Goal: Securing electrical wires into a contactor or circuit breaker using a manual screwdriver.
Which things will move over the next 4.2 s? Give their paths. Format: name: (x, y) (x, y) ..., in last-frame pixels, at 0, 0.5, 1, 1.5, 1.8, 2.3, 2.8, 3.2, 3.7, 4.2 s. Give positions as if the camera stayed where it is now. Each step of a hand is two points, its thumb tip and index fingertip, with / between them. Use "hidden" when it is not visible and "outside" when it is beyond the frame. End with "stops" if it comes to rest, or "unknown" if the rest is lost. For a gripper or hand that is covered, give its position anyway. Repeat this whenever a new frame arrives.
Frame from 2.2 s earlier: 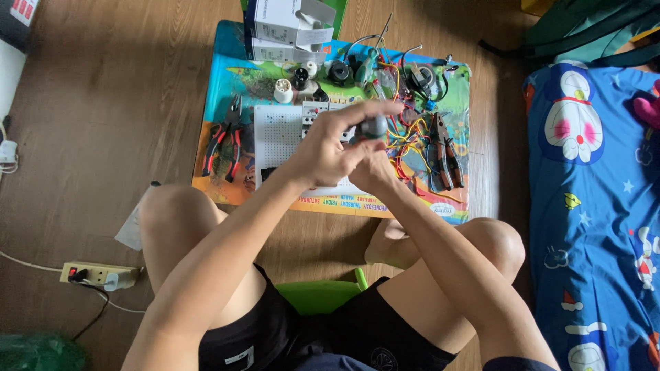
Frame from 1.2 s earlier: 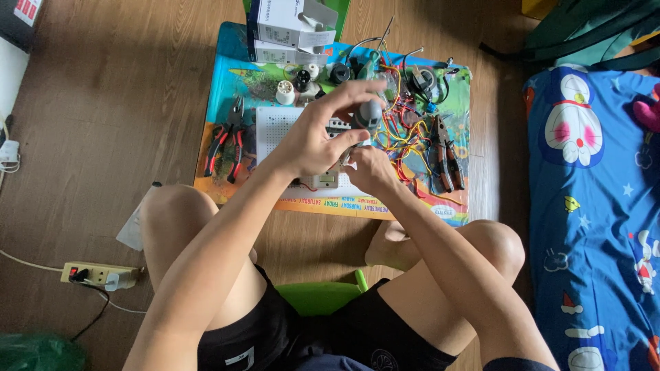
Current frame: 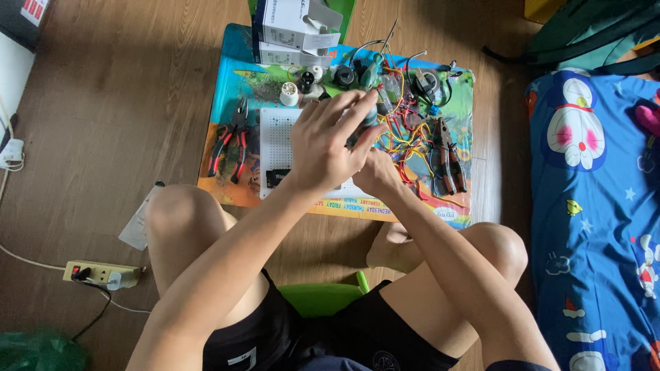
left hand: (382, 122)/(377, 91) (376, 130)/(392, 107) (387, 128)/(390, 103) (394, 141)/(393, 105) (389, 131)/(393, 104) (385, 134)/(399, 113) (392, 140)/(392, 109) (376, 130)/(389, 118) (391, 130)/(394, 107) (387, 140)/(389, 114)
right hand: (356, 168)/(359, 164) (349, 170)/(353, 168) (353, 171)/(360, 167) (346, 155)/(358, 156) (352, 167)/(358, 162) (349, 168)/(353, 163) (349, 165)/(355, 157) (347, 170)/(353, 166) (355, 170)/(357, 159) (345, 166)/(356, 160)

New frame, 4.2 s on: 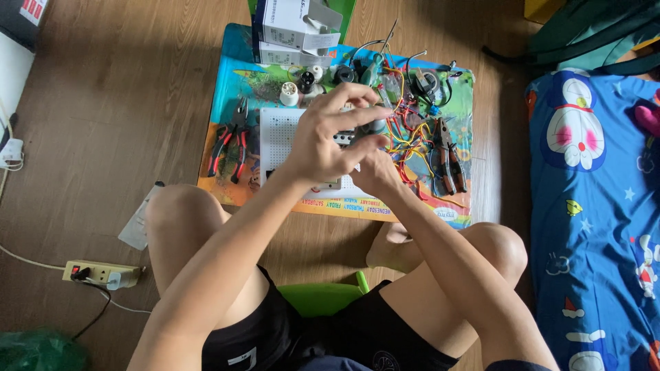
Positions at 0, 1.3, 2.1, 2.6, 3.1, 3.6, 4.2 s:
left hand: (388, 140)/(390, 113) (383, 126)/(390, 101) (384, 125)/(385, 102) (382, 127)/(385, 104) (387, 128)/(390, 79) (386, 127)/(385, 105) (380, 129)/(397, 111)

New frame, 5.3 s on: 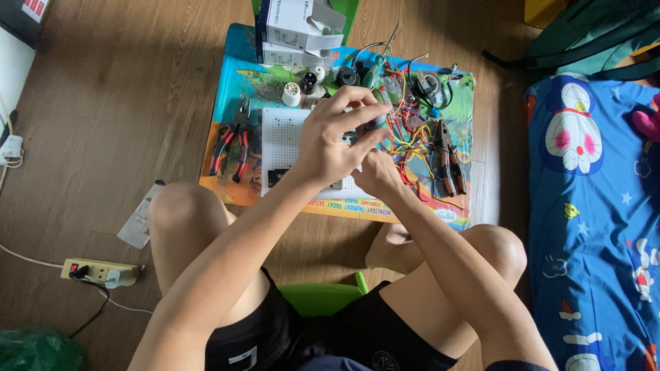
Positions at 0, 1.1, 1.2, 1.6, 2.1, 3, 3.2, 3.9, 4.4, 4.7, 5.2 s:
teal screwdriver with grey cap: (372, 125) (368, 125) (371, 128) (341, 110) (217, 91) (259, 132) (261, 137) (253, 133) (260, 127) stops
small clear tester screwdriver with red cap: hidden (389, 102) (389, 102) (389, 102) (389, 102) (389, 102) (389, 102) (388, 111) (404, 101) (349, 127) (365, 129)
left hand: (386, 129)/(388, 109) (387, 131)/(390, 112) (388, 134)/(392, 112) (356, 120)/(351, 86) (187, 77)/(165, 62) (258, 155)/(242, 141) (261, 173)/(250, 153) (258, 178)/(251, 156) (277, 147)/(267, 124) (337, 140)/(339, 129) (370, 146)/(364, 125)
right hand: (353, 168)/(360, 164) (348, 170)/(352, 168) (350, 168)/(356, 168) (360, 164)/(357, 151) (398, 147)/(403, 140) (430, 142)/(437, 131) (405, 137)/(407, 129) (408, 125)/(408, 121) (447, 97)/(446, 94) (384, 133)/(387, 130) (359, 148)/(357, 127)

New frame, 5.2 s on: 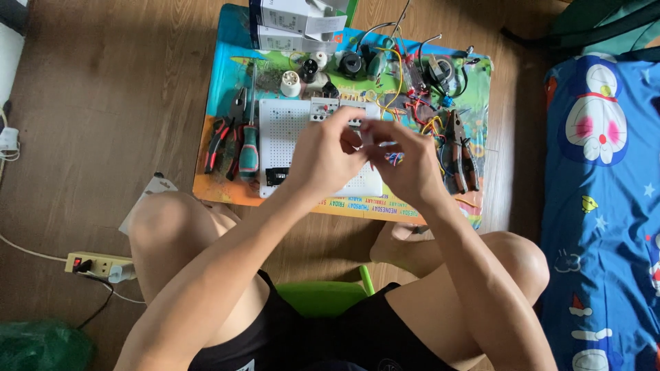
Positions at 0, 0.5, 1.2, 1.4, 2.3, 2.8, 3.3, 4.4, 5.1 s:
small clear tester screwdriver with red cap: (367, 139) (364, 147) (357, 144) (355, 145) (352, 146) (355, 147) stops
left hand: (375, 145)/(368, 122) (337, 163)/(335, 170) (339, 161)/(341, 157) (339, 161)/(341, 157) (328, 157)/(336, 155) (329, 159)/(334, 170) (332, 157)/(338, 164) (337, 162)/(338, 170) (335, 156)/(333, 171)
right hand: (362, 148)/(360, 124) (357, 145)/(361, 116) (352, 144)/(357, 119) (351, 145)/(357, 120) (349, 149)/(352, 127) (350, 146)/(360, 131) (355, 150)/(347, 132) (359, 147)/(353, 124) (359, 146)/(354, 123)

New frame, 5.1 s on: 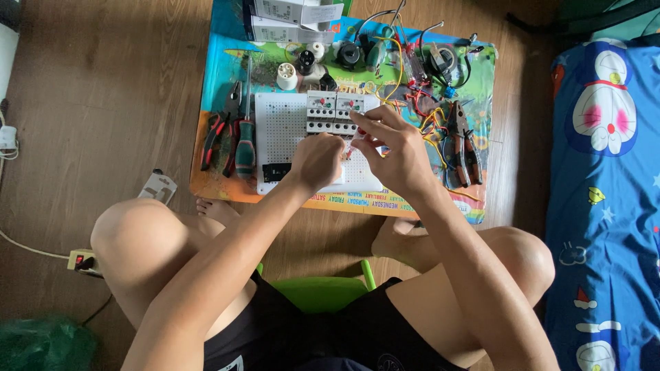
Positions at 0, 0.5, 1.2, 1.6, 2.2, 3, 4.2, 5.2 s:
left hand: (334, 150)/(331, 166) (331, 151)/(328, 164) (335, 153)/(331, 163) (329, 155)/(334, 164) (351, 184)/(334, 167) (338, 195)/(333, 165) stops
right hand: (357, 140)/(351, 117) (356, 140)/(350, 117) (355, 141)/(351, 115) (352, 142)/(349, 117) (353, 142)/(349, 117) (353, 145)/(348, 123) (352, 147)/(348, 136) (351, 145)/(344, 136)

